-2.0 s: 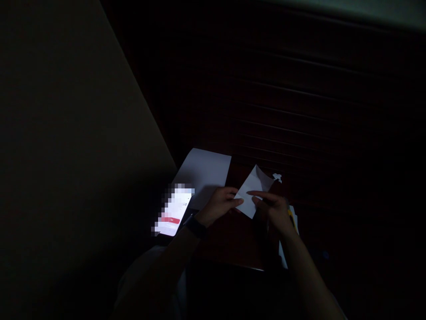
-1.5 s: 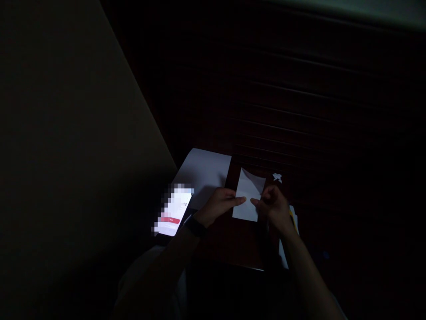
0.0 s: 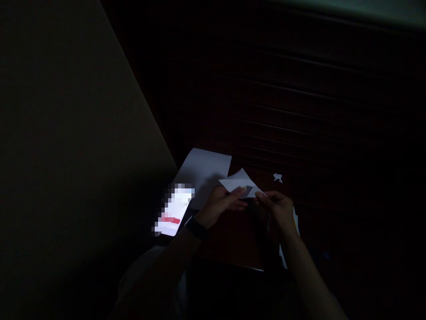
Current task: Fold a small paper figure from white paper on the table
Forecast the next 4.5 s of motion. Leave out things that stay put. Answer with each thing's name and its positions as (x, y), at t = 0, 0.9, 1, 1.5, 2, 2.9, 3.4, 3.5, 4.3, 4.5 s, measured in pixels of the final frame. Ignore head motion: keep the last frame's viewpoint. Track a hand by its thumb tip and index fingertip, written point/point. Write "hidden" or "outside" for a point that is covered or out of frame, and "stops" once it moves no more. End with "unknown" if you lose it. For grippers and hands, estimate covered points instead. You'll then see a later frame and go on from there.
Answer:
small folded white paper: (242, 185) (241, 187) (241, 187) (241, 188) (242, 184) (250, 197) (244, 205) (244, 205) (240, 208) (240, 211)
left hand: (245, 192)/(247, 189) (244, 190)/(243, 186) (244, 189)/(243, 186) (246, 193)/(244, 188) (239, 185)/(243, 184) (241, 190)/(237, 175) (246, 196)/(247, 198) (246, 195)/(247, 197) (240, 199)/(241, 197) (241, 202)/(243, 198)
right hand: (260, 194)/(260, 194) (259, 197)/(264, 193) (259, 197)/(264, 192) (257, 197)/(260, 191) (261, 194)/(261, 186) (262, 196)/(264, 184) (257, 196)/(260, 187) (259, 195)/(260, 198) (265, 201)/(259, 198) (262, 207)/(255, 198)

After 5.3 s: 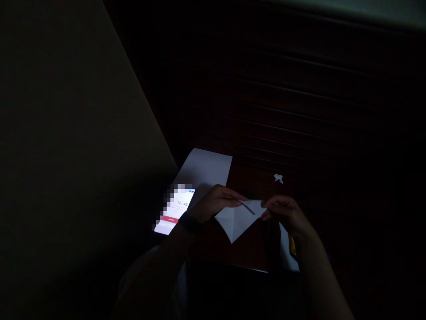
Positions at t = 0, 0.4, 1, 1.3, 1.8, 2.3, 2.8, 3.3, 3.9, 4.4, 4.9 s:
small folded white paper: (240, 217) (248, 205) (253, 209) (252, 204) (244, 212) (241, 213) (240, 213) (240, 218) (248, 183) (240, 177) (252, 186)
left hand: (242, 205)/(248, 198) (248, 193)/(249, 195) (246, 192)/(247, 191) (247, 199)/(247, 199) (243, 202)/(246, 203) (242, 203)/(247, 197) (241, 203)/(247, 198) (243, 206)/(249, 197) (225, 173)/(241, 181) (246, 190)/(248, 192) (251, 196)/(250, 196)
right hand: (269, 205)/(266, 205) (257, 198)/(258, 186) (258, 200)/(255, 199) (263, 196)/(261, 192) (266, 204)/(261, 202) (271, 206)/(260, 204) (278, 203)/(263, 198) (269, 209)/(259, 202) (272, 197)/(266, 190) (260, 199)/(254, 192) (259, 197)/(258, 202)

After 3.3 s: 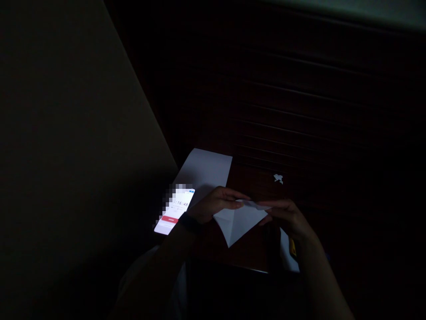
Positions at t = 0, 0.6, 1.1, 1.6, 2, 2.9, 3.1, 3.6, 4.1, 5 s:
small folded white paper: (240, 219) (248, 184) (240, 177) (252, 186) (256, 185) stops
left hand: (243, 206)/(249, 198) (225, 174)/(242, 182) (246, 190)/(248, 192) (251, 197)/(250, 196) (251, 196)/(250, 192) stops
right hand: (269, 210)/(259, 203) (272, 197)/(266, 190) (260, 200)/(254, 192) (259, 197)/(258, 202) (258, 198)/(258, 206) (257, 198)/(257, 205) (258, 197)/(260, 200) (255, 200)/(252, 193) (252, 200)/(251, 194) (258, 200)/(255, 191)

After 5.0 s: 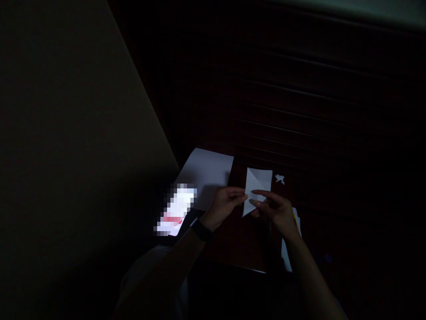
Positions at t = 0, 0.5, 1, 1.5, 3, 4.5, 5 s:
small folded white paper: (258, 187) (257, 187) (256, 186) (257, 187) (256, 191) (244, 186) (244, 186)
left hand: (248, 197)/(249, 193) (249, 196)/(248, 193) (249, 194)/(248, 193) (249, 194)/(249, 195) (251, 198)/(249, 201) (249, 197)/(247, 202) (249, 198)/(247, 204)
right hand: (257, 201)/(255, 192) (257, 200)/(255, 193) (260, 197)/(260, 192) (263, 195)/(265, 194) (267, 195)/(273, 189) (255, 206)/(253, 210) (254, 207)/(252, 211)

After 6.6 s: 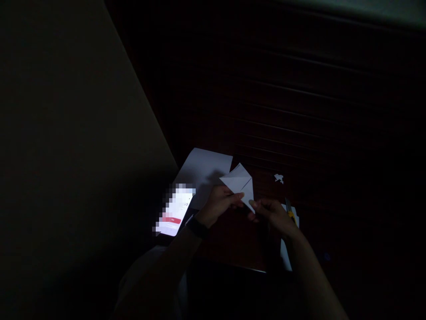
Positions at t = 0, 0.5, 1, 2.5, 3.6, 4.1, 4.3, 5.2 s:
small folded white paper: (241, 184) (246, 190) (249, 194) (250, 201) (245, 192) (242, 189) (240, 186) (247, 195)
left hand: (244, 194)/(245, 198) (248, 201)/(248, 203) (250, 204)/(249, 207) (251, 212)/(251, 213) (248, 199)/(248, 200) (245, 191)/(242, 198) (244, 189)/(241, 199) (250, 199)/(249, 202)

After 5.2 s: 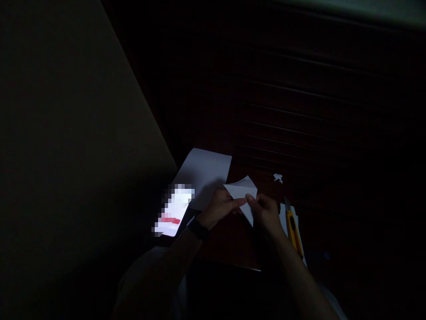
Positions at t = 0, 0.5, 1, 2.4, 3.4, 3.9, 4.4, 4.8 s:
small folded white paper: (244, 195) (245, 204) (244, 209) (239, 188) (227, 178) (241, 183) (244, 186) (244, 188)
left hand: (247, 199)/(246, 202) (248, 208)/(247, 209) (245, 215)/(245, 211) (244, 191)/(241, 195) (232, 182)/(233, 188) (243, 187)/(246, 194) (241, 188)/(244, 190) (235, 185)/(238, 181)
right hand: (252, 197)/(252, 205) (251, 203)/(257, 209) (253, 206)/(261, 214) (248, 200)/(249, 211) (252, 199)/(254, 207) (248, 199)/(249, 185) (265, 192)/(260, 187) (259, 195)/(260, 186)

